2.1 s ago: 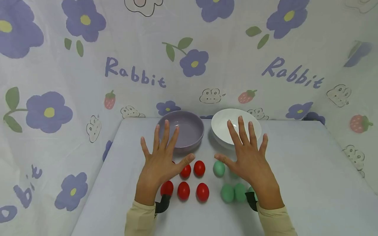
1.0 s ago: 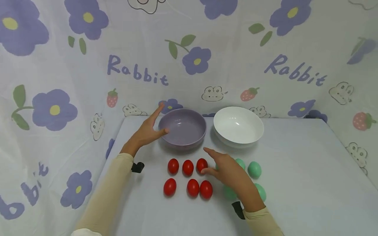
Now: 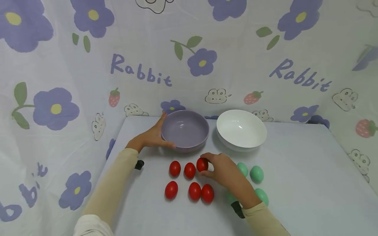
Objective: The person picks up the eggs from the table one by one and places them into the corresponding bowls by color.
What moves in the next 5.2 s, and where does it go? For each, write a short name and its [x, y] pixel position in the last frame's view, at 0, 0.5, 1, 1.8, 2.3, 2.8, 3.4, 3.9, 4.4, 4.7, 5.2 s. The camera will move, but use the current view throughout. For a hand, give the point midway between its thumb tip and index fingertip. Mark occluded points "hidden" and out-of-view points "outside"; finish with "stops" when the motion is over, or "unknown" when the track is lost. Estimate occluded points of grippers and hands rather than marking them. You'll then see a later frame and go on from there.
red egg: [203, 165] [187, 126] [175, 125] [175, 128] [179, 127] stops
red egg: [207, 193] [207, 193] [207, 193] [207, 193] [207, 193] [207, 193] [207, 193] [208, 192] [208, 153] [199, 126] [195, 127]
right hand: [203, 161] [189, 127] [179, 125] [180, 127] [185, 111] [208, 126] [207, 182] [208, 188] [207, 151] [201, 127] [196, 127]

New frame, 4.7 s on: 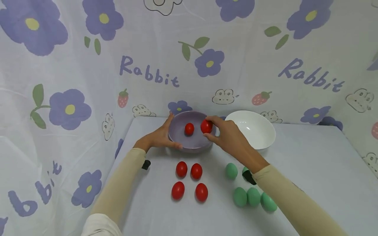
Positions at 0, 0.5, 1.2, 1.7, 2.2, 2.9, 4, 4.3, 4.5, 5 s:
red egg: [206, 127] [201, 127] [197, 128] [195, 129] [190, 127] stops
red egg: [201, 192] [201, 192] [201, 192] [201, 192] [201, 192] [201, 192] [201, 191] [203, 184] [208, 163] [206, 114]
right hand: [207, 128] [203, 128] [199, 130] [198, 129] [197, 119] [213, 139] [203, 185] [204, 178] [208, 160] [207, 117]

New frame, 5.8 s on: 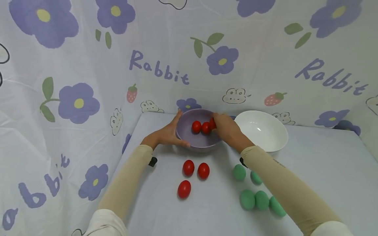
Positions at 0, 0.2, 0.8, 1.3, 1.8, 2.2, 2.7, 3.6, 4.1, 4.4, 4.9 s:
red egg: [184, 189] [184, 189] [184, 189] [184, 189] [184, 189] [184, 189] [184, 189] [184, 189] [184, 188] [184, 188] [194, 165]
right hand: [214, 125] [214, 127] [212, 129] [211, 130] [208, 124] [202, 113] [210, 117] [189, 176] [187, 182] [186, 182] [196, 162]

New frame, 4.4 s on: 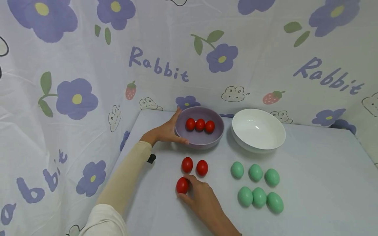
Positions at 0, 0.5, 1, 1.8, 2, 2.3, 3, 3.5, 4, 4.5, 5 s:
red egg: [182, 186] [193, 162] [201, 121] [186, 130] stops
right hand: [185, 180] [195, 159] [201, 123] [189, 131] [188, 133] [188, 134] [188, 129] [188, 105] [200, 109] [197, 147] [204, 164]

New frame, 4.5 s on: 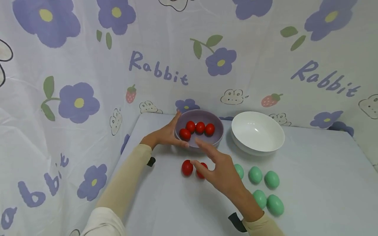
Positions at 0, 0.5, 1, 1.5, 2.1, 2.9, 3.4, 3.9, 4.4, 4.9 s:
red egg: [202, 170] [202, 171] [202, 170] [208, 140] [201, 116] [194, 135] [193, 137] [194, 135] stops
right hand: [197, 149] [203, 166] [204, 165] [209, 140] [202, 118] [197, 138] [197, 139] [194, 135] [186, 125] [187, 152]

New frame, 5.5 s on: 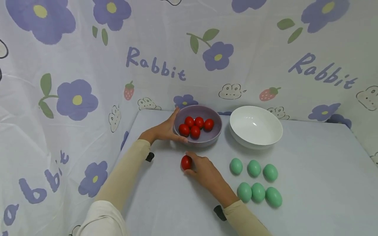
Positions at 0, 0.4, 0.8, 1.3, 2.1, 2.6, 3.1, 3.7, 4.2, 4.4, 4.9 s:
red egg: [187, 163] [188, 163] [195, 145] [208, 116] [207, 123] [203, 131] stops
right hand: [190, 159] [191, 159] [198, 143] [210, 117] [207, 124] [205, 132] [205, 132] [205, 124] [250, 107] [267, 118] [267, 128]

